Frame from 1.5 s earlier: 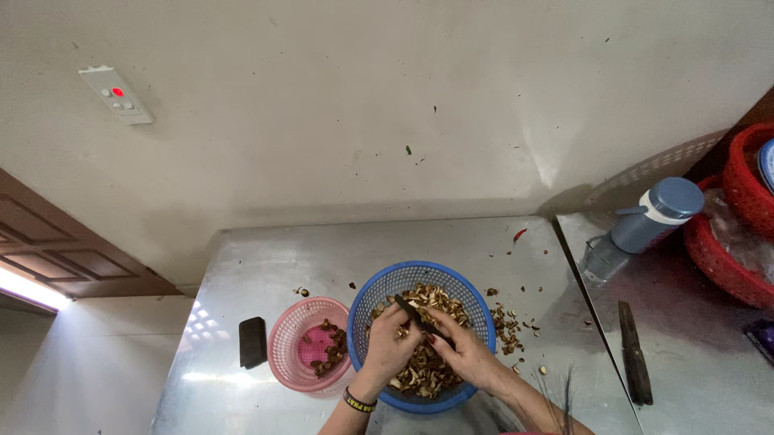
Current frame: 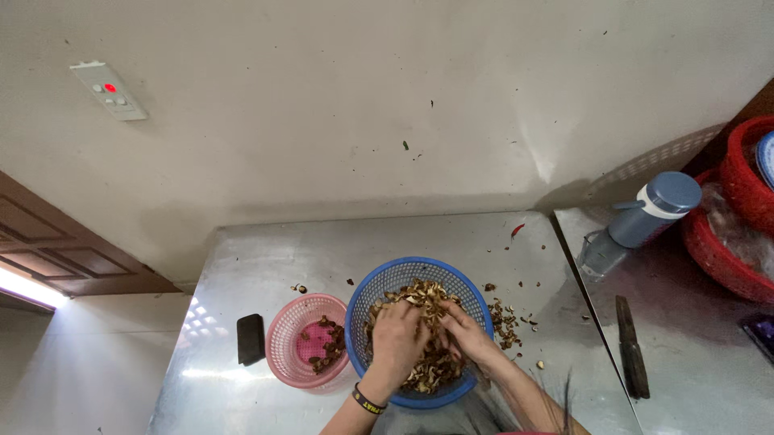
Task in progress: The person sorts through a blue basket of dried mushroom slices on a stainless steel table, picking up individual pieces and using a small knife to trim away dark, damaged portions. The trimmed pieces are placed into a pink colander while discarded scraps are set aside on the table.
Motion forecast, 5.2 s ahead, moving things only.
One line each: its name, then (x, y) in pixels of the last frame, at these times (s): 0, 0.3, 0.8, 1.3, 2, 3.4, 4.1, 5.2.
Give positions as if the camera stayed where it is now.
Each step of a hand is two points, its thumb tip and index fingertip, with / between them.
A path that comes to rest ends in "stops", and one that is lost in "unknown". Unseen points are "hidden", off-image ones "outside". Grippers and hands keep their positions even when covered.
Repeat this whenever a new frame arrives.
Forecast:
small dark knife: (455, 342) (450, 346) (442, 352) (458, 321) (402, 321) (413, 303) (420, 298) (446, 314)
dried mushroom piece: hidden hidden hidden hidden (363, 301) (395, 296) stops
left hand: (423, 322)/(419, 316) (444, 320)/(440, 311) (510, 341)/(509, 333) (323, 319)/(324, 320) (365, 300)/(370, 290) (398, 290)/(403, 284) (400, 291)/(402, 291) (403, 297)/(404, 297)
right hand: (446, 318)/(442, 303) (436, 337)/(433, 316) (434, 347)/(424, 318) (457, 322)/(452, 306) (406, 330)/(394, 297) (424, 326)/(414, 284) (427, 314)/(422, 278) (441, 300)/(434, 276)

